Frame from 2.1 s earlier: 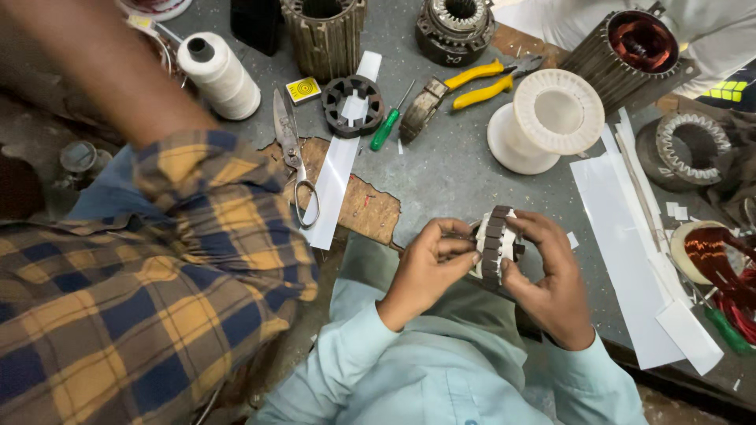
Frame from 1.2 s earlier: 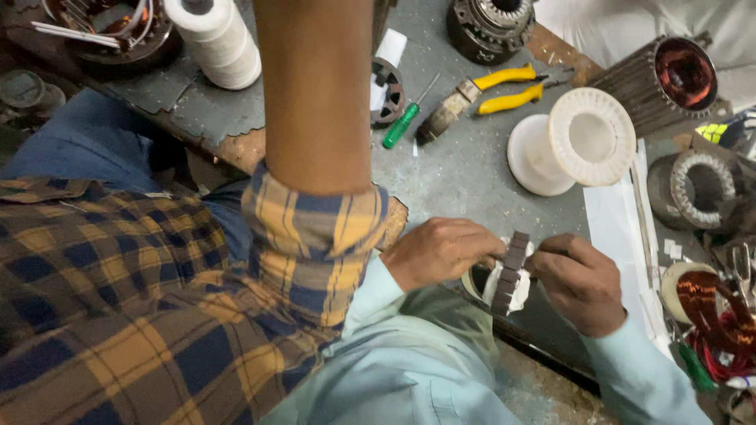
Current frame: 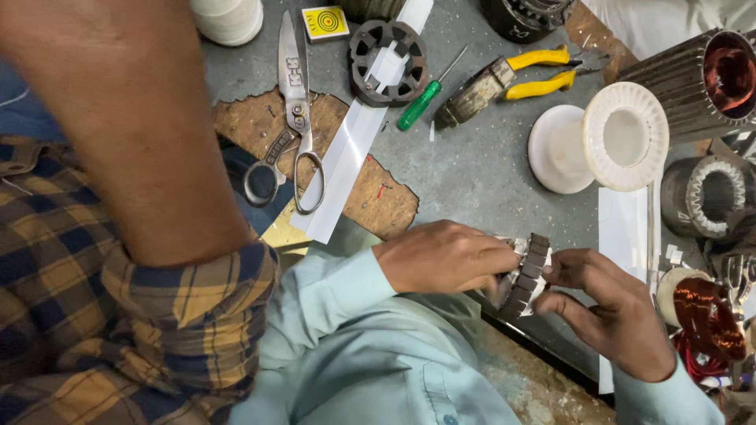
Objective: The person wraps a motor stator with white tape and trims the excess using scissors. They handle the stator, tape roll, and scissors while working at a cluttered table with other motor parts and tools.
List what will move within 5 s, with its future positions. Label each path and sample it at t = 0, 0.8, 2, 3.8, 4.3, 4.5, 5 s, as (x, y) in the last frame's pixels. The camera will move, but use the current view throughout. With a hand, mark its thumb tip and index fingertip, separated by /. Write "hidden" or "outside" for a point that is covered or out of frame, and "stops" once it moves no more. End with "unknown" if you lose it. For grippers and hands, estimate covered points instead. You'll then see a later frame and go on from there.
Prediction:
left hand: (499, 294)/(502, 268) (532, 330)/(602, 243) (699, 419)/(732, 410) (463, 325)/(466, 286) unknown
right hand: (536, 308)/(553, 278) (495, 301)/(582, 256) outside unknown

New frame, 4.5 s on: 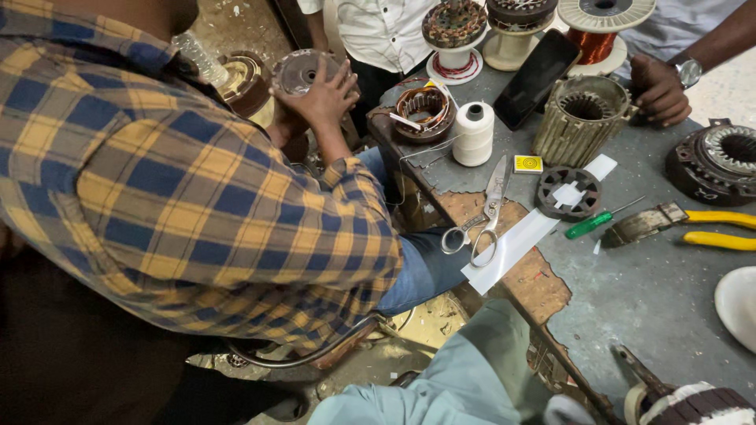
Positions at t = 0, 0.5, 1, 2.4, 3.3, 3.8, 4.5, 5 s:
left hand: (238, 44)/outside (597, 408)/(618, 377) outside outside outside outside outside outside

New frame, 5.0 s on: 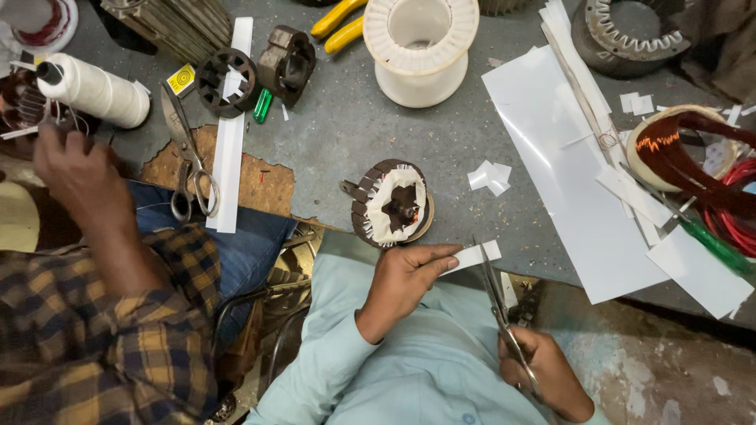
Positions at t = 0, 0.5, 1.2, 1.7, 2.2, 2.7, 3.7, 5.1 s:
large dark steel scissors: (501, 316) (503, 320) (504, 321) (575, 288) (493, 315) (496, 323) (541, 291) (566, 290)
short white insulation strip: (474, 255) (463, 258) (464, 259) (501, 316) (463, 256) (455, 260) (497, 322) (517, 323)
left hand: (452, 262)/(457, 248) (452, 261)/(455, 246) (461, 255)/(460, 251) (479, 316)/(488, 301) (443, 263)/(450, 249) (446, 264)/(449, 249) (488, 323)/(486, 312) (517, 332)/(515, 310)
right hand: (504, 370)/(509, 362) (510, 376)/(509, 365) (506, 363)/(515, 367) (531, 324)/(530, 319) (498, 365)/(501, 358) (506, 375)/(500, 361) (503, 329)/(504, 323) (527, 327)/(525, 324)

